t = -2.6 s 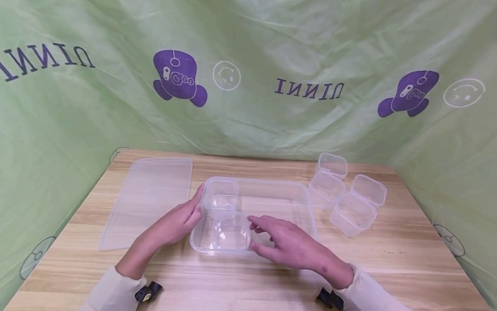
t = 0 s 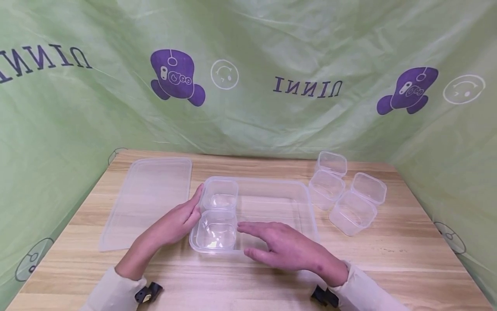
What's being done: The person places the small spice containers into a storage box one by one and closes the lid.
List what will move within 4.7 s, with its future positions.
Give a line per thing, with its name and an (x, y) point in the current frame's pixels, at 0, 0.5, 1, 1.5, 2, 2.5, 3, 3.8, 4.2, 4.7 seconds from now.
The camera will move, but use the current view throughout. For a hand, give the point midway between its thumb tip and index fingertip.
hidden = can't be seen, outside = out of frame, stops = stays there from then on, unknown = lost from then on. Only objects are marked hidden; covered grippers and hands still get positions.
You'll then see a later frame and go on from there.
right hand: (241, 240) (251, 234) (276, 215) (303, 205) (325, 202) (342, 204) (357, 205) (359, 212) stops

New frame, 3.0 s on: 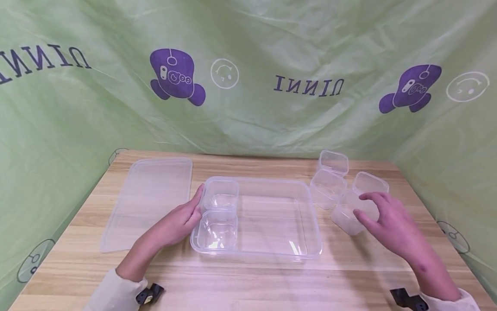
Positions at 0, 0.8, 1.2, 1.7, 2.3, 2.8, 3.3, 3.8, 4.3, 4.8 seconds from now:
small clear plastic container: (353, 213) (353, 213) (353, 213) (353, 212) (353, 212) (353, 211) (353, 209) (352, 207) (350, 203) (342, 195)
right hand: (359, 205) (362, 212) (362, 211) (360, 212) (361, 209) (360, 208) (360, 207) (360, 205) (356, 197) (348, 190)

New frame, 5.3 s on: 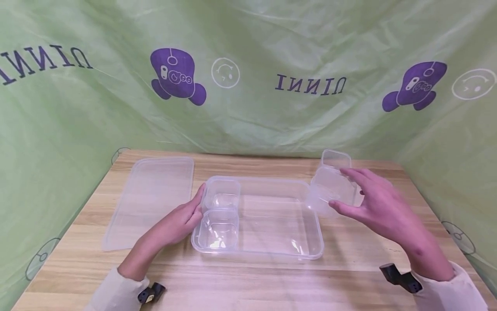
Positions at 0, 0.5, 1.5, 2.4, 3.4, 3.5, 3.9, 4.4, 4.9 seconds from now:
small clear plastic container: (332, 191) (314, 191) (289, 194) (272, 198) (266, 200) (265, 200) (261, 202) (258, 201) (257, 201)
right hand: (335, 185) (317, 186) (292, 187) (274, 194) (266, 198) (265, 198) (263, 200) (260, 202) (259, 202)

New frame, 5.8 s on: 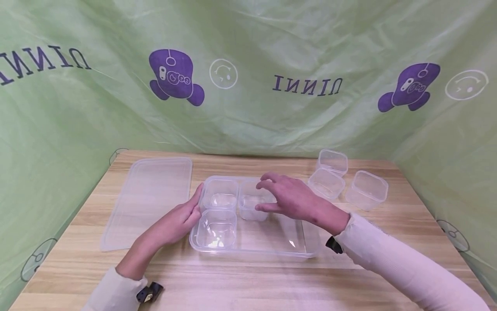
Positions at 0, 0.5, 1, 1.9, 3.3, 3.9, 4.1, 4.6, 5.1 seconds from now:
right hand: (258, 199) (269, 187) (289, 182) (324, 179) (333, 186) (334, 184) (334, 184) (336, 192) (338, 191)

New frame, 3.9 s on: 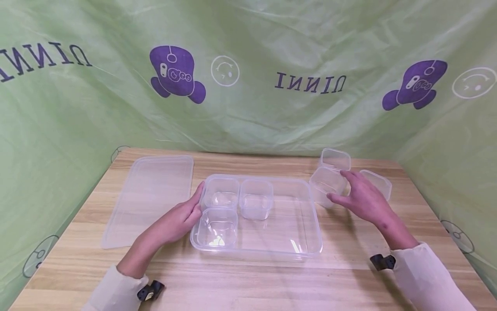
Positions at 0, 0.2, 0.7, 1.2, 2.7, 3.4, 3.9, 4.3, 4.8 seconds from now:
small clear plastic container: (328, 186) (328, 186) (328, 184) (328, 180) (327, 174) (314, 177) (306, 180) (300, 184) (298, 187)
right hand: (336, 184) (336, 183) (338, 191) (340, 190) (339, 186) (328, 189) (322, 194) (317, 197) (314, 199)

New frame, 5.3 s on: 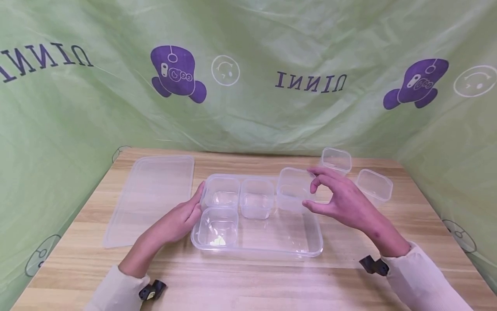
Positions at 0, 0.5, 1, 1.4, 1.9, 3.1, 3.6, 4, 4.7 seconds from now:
small clear plastic container: (296, 189) (295, 191) (293, 196) stops
right hand: (311, 200) (311, 203) (309, 207) (307, 209) (307, 210) (304, 209) (305, 209) (307, 205) (333, 195)

